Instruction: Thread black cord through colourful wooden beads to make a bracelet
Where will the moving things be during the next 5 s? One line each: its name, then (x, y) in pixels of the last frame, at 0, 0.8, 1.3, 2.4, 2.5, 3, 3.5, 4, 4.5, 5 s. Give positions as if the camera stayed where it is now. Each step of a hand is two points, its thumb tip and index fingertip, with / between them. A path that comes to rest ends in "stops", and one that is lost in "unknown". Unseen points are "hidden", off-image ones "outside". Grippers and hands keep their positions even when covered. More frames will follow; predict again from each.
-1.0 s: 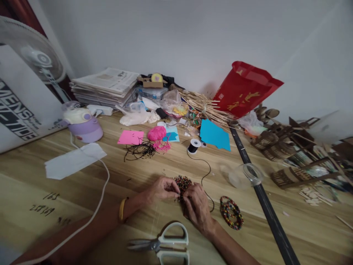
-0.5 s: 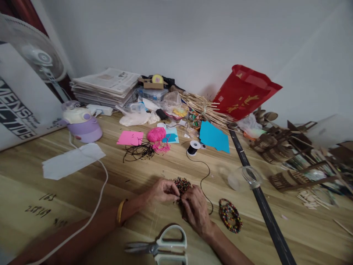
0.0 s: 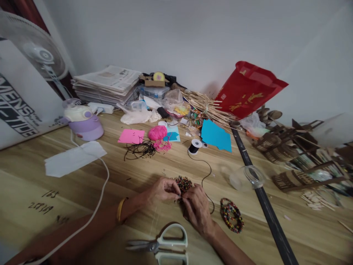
small wooden bead: (180, 197) (180, 195) (181, 196) (181, 196) (180, 196) (181, 196) (180, 197) (181, 199) (189, 219) hidden
right hand: (186, 199)/(182, 200) (187, 199)/(183, 200) (186, 199)/(182, 200) (187, 199)/(182, 200) (186, 199)/(182, 200) (185, 199)/(181, 201) (182, 201)/(181, 202) (183, 202)/(180, 202) (194, 195)/(191, 197) (181, 216)/(180, 218)

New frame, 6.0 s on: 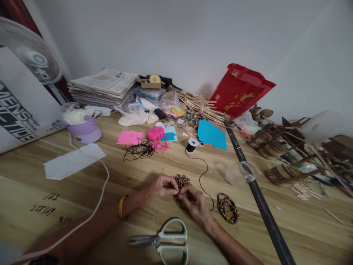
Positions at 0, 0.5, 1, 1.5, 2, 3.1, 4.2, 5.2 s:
small wooden bead: hidden hidden hidden hidden hidden (172, 178) (178, 189) (178, 192)
left hand: (179, 195)/(176, 193) (180, 194)/(177, 195) (179, 194)/(176, 194) (176, 182)/(173, 185) (168, 177)/(171, 177) (174, 179)/(173, 179) (179, 193)/(178, 191) (179, 197)/(177, 192)

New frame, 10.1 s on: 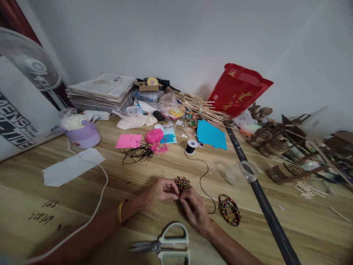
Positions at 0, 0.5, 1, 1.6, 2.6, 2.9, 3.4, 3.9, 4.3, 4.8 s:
small wooden bead: (179, 197) (179, 198) (179, 195) hidden hidden hidden (205, 210) stops
left hand: (180, 201)/(177, 196) (180, 199)/(177, 198) (180, 195)/(178, 198) (178, 191)/(173, 193) (176, 203)/(174, 204) (175, 200)/(174, 202) (177, 202)/(174, 204) (176, 200)/(174, 203) (176, 199)/(174, 203) (179, 200)/(176, 202)
right hand: (182, 200)/(179, 202) (181, 200)/(180, 201) (182, 199)/(180, 201) (180, 205)/(180, 207) (188, 209)/(184, 212) (192, 215)/(188, 219) (214, 206)/(209, 211) (207, 211)/(203, 211) (188, 214)/(185, 217) (190, 217)/(189, 211)

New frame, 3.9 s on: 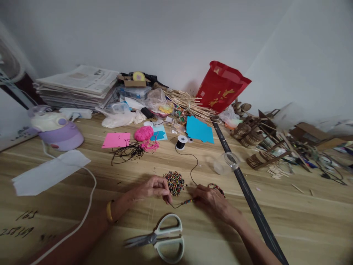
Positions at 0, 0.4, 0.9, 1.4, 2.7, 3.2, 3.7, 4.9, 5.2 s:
small wooden bead: hidden hidden hidden hidden hidden hidden (160, 180) (163, 180) (168, 186)
left hand: (169, 193)/(167, 197) (169, 193)/(167, 197) (172, 193)/(169, 196) (170, 188)/(167, 191) (160, 181)/(163, 182) (161, 181)/(163, 182) (158, 182)/(161, 183) (162, 183)/(164, 183) (168, 190)/(168, 187)
right hand: (198, 201)/(194, 201) (181, 205)/(178, 208) (182, 208)/(182, 202) (170, 191)/(171, 193) (171, 196)/(166, 197) (170, 197)/(166, 198) (171, 196)/(169, 199) (174, 192)/(172, 196) (175, 190)/(173, 195)

